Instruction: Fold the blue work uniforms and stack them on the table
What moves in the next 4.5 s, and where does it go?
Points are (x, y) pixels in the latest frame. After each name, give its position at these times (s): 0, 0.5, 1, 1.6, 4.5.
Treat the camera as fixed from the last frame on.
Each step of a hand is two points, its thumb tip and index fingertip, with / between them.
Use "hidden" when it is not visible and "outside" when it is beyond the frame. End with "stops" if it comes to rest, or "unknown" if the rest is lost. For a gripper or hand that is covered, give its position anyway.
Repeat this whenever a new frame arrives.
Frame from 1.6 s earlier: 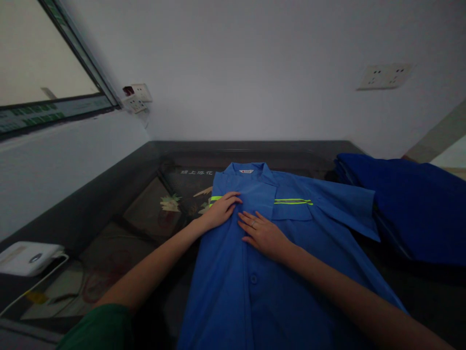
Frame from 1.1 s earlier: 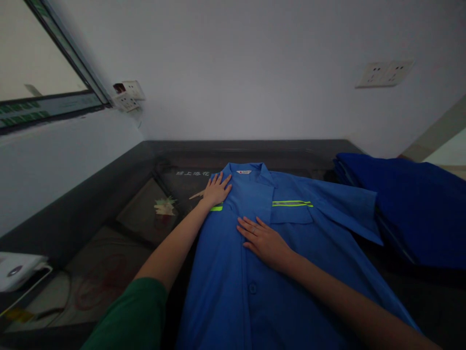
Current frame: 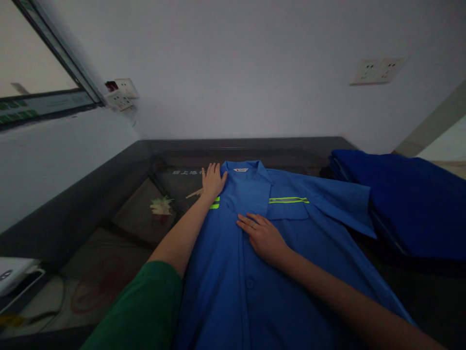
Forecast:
light blue work shirt with reflective stripes: (258, 259) (256, 264) (255, 261) (255, 261) (246, 285)
left hand: (227, 174)/(220, 166) (236, 196)/(233, 184) unknown
right hand: (251, 235)/(236, 223) (248, 232)/(235, 223) (245, 230)/(233, 220) (248, 232)/(233, 222) outside

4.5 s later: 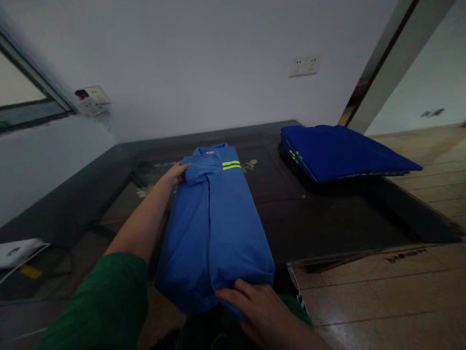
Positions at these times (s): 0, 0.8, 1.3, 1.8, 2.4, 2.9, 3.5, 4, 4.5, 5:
light blue work shirt with reflective stripes: (217, 224) (216, 218) (218, 229) (216, 219) (215, 211) (215, 214) (216, 215) (217, 216) (216, 207) (219, 206)
right hand: (245, 316)/(214, 293) (264, 303)/(265, 308) (252, 290)/(257, 273) unknown

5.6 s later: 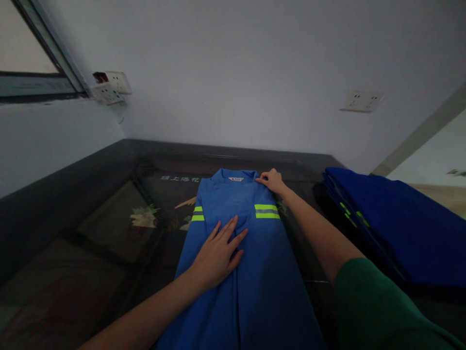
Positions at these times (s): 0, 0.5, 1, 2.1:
right hand: (256, 180)/(259, 182) (261, 176)/(261, 173) (251, 189)/(262, 183) (249, 187)/(258, 179)

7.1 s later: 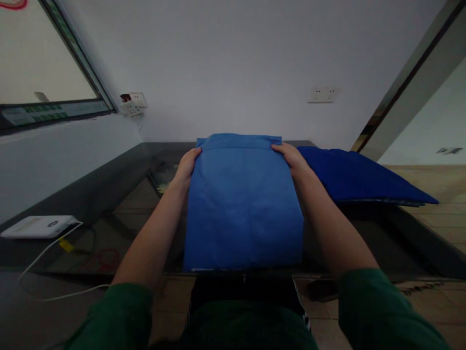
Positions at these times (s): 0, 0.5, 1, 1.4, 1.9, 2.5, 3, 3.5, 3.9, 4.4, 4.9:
light blue work shirt with reflective stripes: (243, 202) (239, 221) (239, 219) (239, 217) (239, 219) (241, 216) (239, 218) (240, 217) (240, 219) (239, 218) (237, 215)
left hand: (203, 151)/(205, 156) (209, 180)/(209, 182) (211, 177)/(209, 181) (207, 178)/(204, 180) (205, 177)/(200, 173) (224, 184)/(219, 177) (216, 183)/(206, 178) (240, 214)/(242, 202) (231, 214)/(234, 203) (231, 234)/(236, 216) (241, 257)/(245, 228)
right hand: (268, 150)/(264, 148) (258, 177)/(260, 169) (260, 174)/(257, 175) (263, 173)/(263, 171) (266, 172)/(261, 166) (250, 181)/(255, 175) (253, 180)/(257, 174) (245, 217)/(243, 203) (251, 217)/(252, 203) (260, 234)/(256, 214) (246, 262)/(240, 229)

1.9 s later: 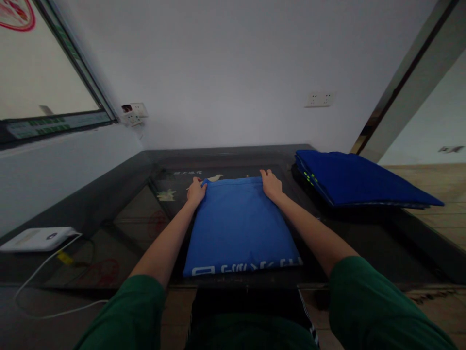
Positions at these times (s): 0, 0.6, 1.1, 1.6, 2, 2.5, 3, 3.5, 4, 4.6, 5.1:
light blue work shirt with reflective stripes: (240, 226) (241, 223) (240, 224) (241, 225) (241, 227) (239, 227) (237, 224) (238, 228) (240, 226) (247, 222) (341, 167)
left hand: (205, 184)/(200, 179) (223, 190)/(219, 183) (215, 189)/(205, 184) (240, 221)/(242, 208) (231, 221)/(234, 210) (231, 242)/(236, 223) (243, 267)/(246, 236) (215, 268)/(222, 245) (207, 197)/(205, 200) (218, 194)/(218, 187) (288, 146)/(287, 138)
right hand: (266, 177)/(261, 170) (250, 186)/(255, 180) (253, 186)/(257, 179) (246, 224)/(244, 209) (252, 224)/(253, 209) (262, 241)/(257, 221) (248, 272)/(241, 236) (278, 264)/(266, 243) (280, 215)/(278, 200) (284, 213)/(278, 190) (380, 154)/(371, 136)

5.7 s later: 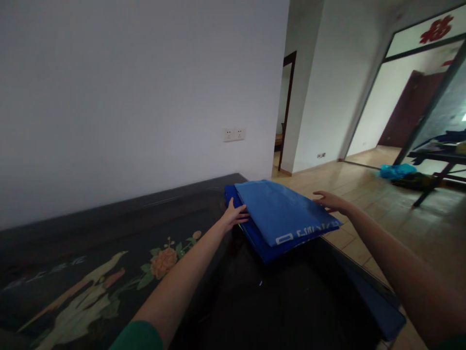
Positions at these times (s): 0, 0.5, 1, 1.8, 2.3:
left hand: (248, 205)/(233, 197) (250, 199)/(248, 187) (243, 213)/(240, 200) (294, 253)/(295, 234) (283, 265)/(287, 242)
right hand: (310, 199)/(312, 193) (311, 201)/(310, 195) (308, 203)/(308, 202) (252, 198)/(253, 190) (235, 194)/(239, 186)

